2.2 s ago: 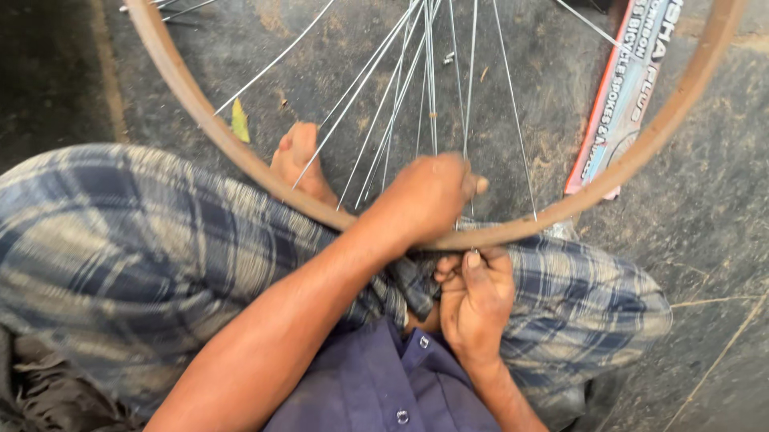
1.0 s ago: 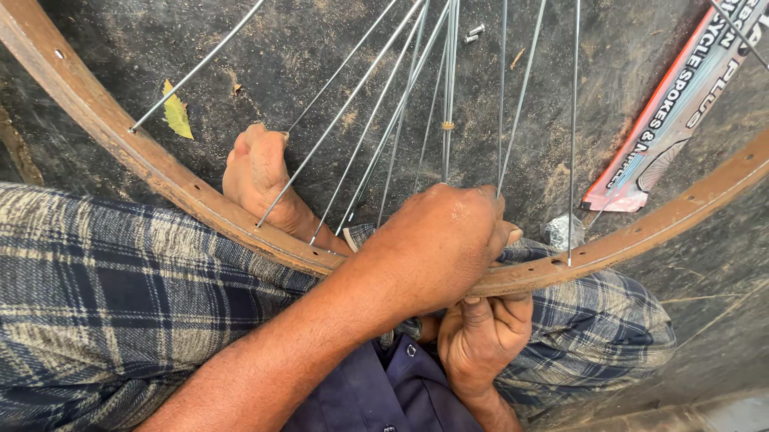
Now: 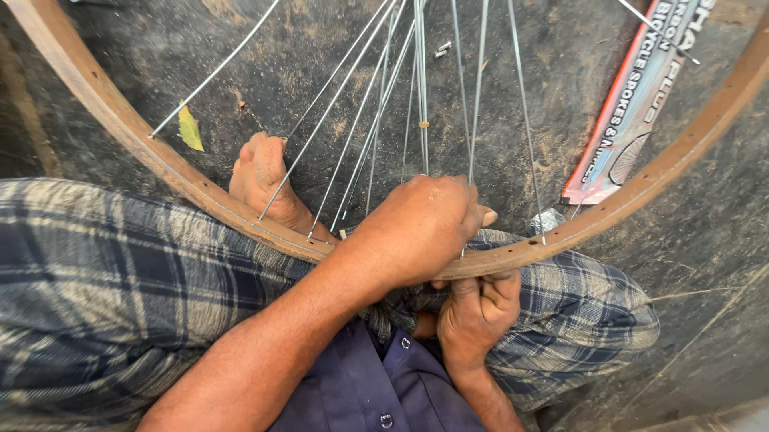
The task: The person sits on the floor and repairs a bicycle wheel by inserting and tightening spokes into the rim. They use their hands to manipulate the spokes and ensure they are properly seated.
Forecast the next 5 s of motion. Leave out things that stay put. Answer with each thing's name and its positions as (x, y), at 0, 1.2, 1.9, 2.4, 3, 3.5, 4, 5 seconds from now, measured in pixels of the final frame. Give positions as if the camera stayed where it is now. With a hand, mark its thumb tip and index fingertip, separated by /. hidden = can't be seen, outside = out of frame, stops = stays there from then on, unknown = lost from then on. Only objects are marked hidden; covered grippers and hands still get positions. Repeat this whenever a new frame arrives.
rusty spoked bicycle wheel: (402, 96) (433, 31) (460, 47) (457, 40) (448, 48) (449, 45) (474, 53) (470, 42)
left hand: (489, 212)/(460, 226) (457, 245)/(432, 247) (462, 249)/(442, 252) (457, 252)/(441, 254) (460, 255)/(440, 256) (460, 249)/(437, 250) (468, 256)/(447, 256) (458, 258)/(438, 249)
right hand: (462, 266)/(472, 259) (456, 272)/(464, 264) (460, 277)/(465, 269) (452, 273)/(457, 266) (446, 264)/(447, 254) (448, 269)/(448, 261) (461, 284)/(456, 283) (467, 295)/(463, 291)

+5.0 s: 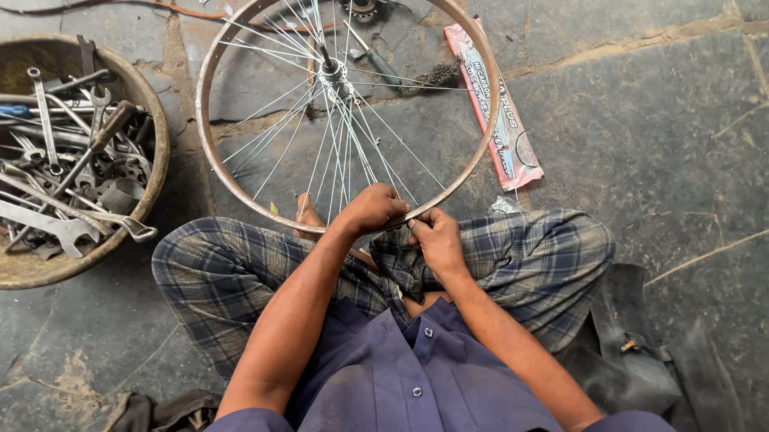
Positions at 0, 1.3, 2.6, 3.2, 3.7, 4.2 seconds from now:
rusty spoked bicycle wheel: (344, 96) (321, 101) (335, 139) (353, 153) stops
left hand: (405, 207)/(396, 211) (400, 176)/(403, 182) (400, 160)/(402, 155) (401, 147)/(407, 145) stops
right hand: (411, 219)/(410, 221) (392, 124)/(398, 119) (465, 208)/(461, 198) (459, 185)/(457, 175) (452, 186)/(454, 180) (452, 184)/(452, 179)

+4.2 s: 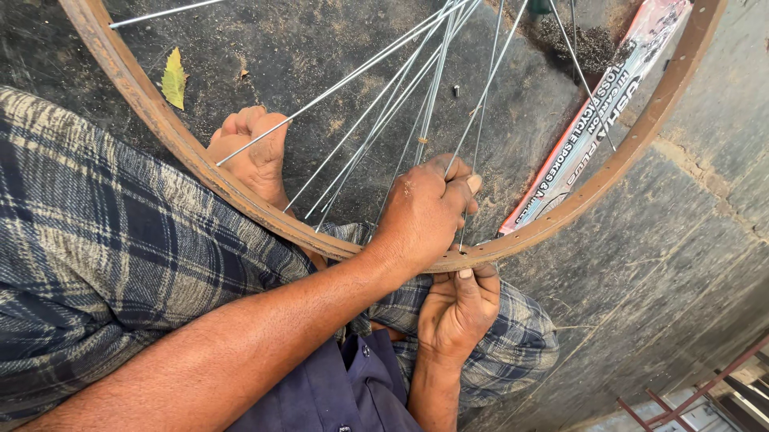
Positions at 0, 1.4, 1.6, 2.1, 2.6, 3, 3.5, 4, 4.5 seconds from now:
rusty spoked bicycle wheel: (396, 96) (396, 96) (399, 97) (396, 97) (402, 94) (400, 92) (406, 91) (408, 88) (409, 81)

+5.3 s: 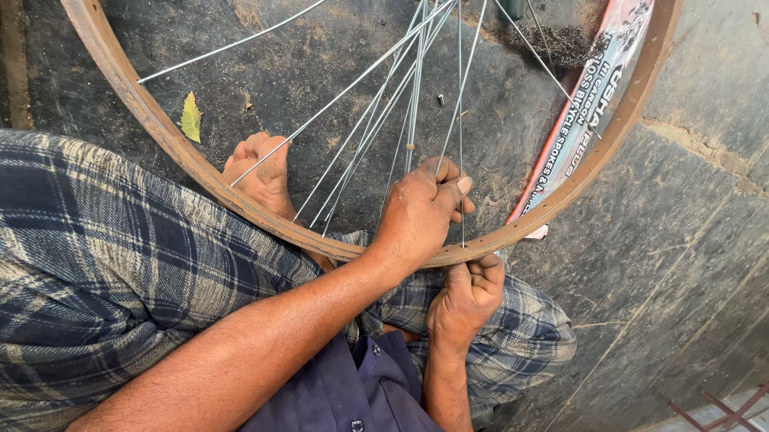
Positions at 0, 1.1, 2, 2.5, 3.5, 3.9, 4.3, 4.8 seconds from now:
rusty spoked bicycle wheel: (380, 96) (380, 103) (377, 107) (374, 109) (374, 107) (381, 100) (399, 80) (447, 12)
left hand: (464, 180)/(466, 190) (464, 179)/(464, 192) (464, 178)/(464, 188) (457, 178)/(460, 187) (457, 177)/(460, 186) (463, 178)/(464, 186) (476, 194)/(450, 123) (447, 256)/(452, 238)
right hand: (459, 257)/(470, 252) (474, 258)/(481, 256) (467, 254)/(469, 247) (464, 256)/(470, 247) (462, 253)/(467, 249) (464, 255)/(471, 249) (460, 262)/(463, 258) (451, 249)/(450, 250)

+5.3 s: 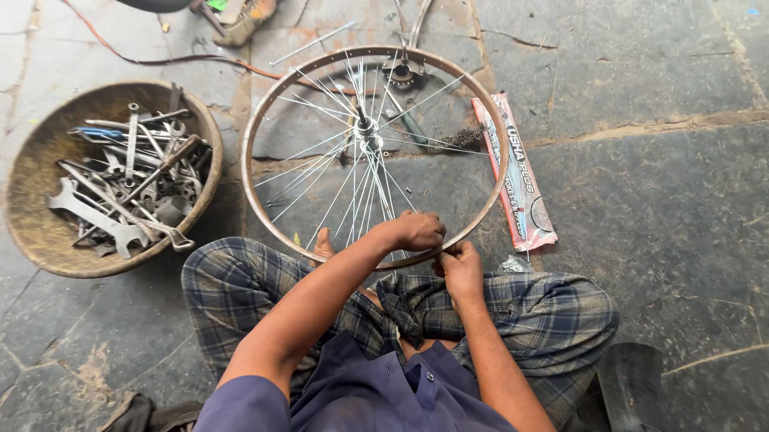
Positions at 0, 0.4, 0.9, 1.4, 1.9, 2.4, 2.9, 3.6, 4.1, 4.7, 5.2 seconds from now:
rusty spoked bicycle wheel: (373, 150) (376, 155) (375, 155) (375, 156) (377, 158) (378, 156) (378, 157) (383, 161) (384, 158) (370, 156) (370, 187)
left hand: (438, 241)/(438, 241) (439, 245)/(440, 240) (441, 243)/(440, 239) (444, 244)/(442, 239) (444, 247)/(442, 242) (439, 246)/(439, 242) (442, 244)/(442, 241) (451, 246)/(449, 240) (447, 244)/(449, 239) (449, 237)/(450, 234) (457, 230)/(455, 229)
right hand: (440, 252)/(443, 249) (443, 251)/(445, 248) (445, 250)/(446, 249) (447, 252)/(446, 250) (448, 254)/(447, 251) (449, 254)/(447, 251) (448, 252)/(449, 248) (465, 251)/(455, 248) (461, 258)/(458, 245) (467, 253)/(478, 240) (474, 241)/(482, 228)

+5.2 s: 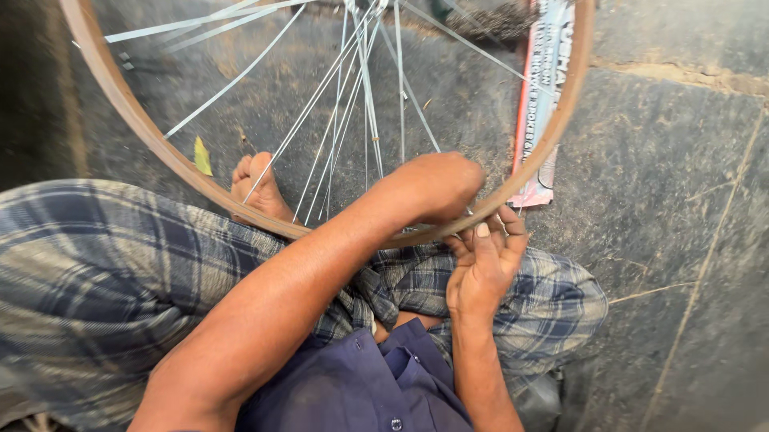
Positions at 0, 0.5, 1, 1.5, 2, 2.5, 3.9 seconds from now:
rusty spoked bicycle wheel: (342, 78) (351, 114) (346, 119) (349, 117) (346, 119) (342, 119) (348, 117)
left hand: (466, 207)/(459, 199) (487, 199)/(489, 185) (489, 193)/(487, 187) (484, 194)/(486, 180) (484, 194)/(486, 180) (485, 191)/(486, 177) (474, 204)/(472, 194)
right hand: (484, 231)/(500, 214) (492, 215)/(493, 206) (484, 211)/(486, 197) (485, 210)/(496, 200) (486, 210)/(498, 200) (484, 206)/(492, 197) (475, 215)/(484, 208)

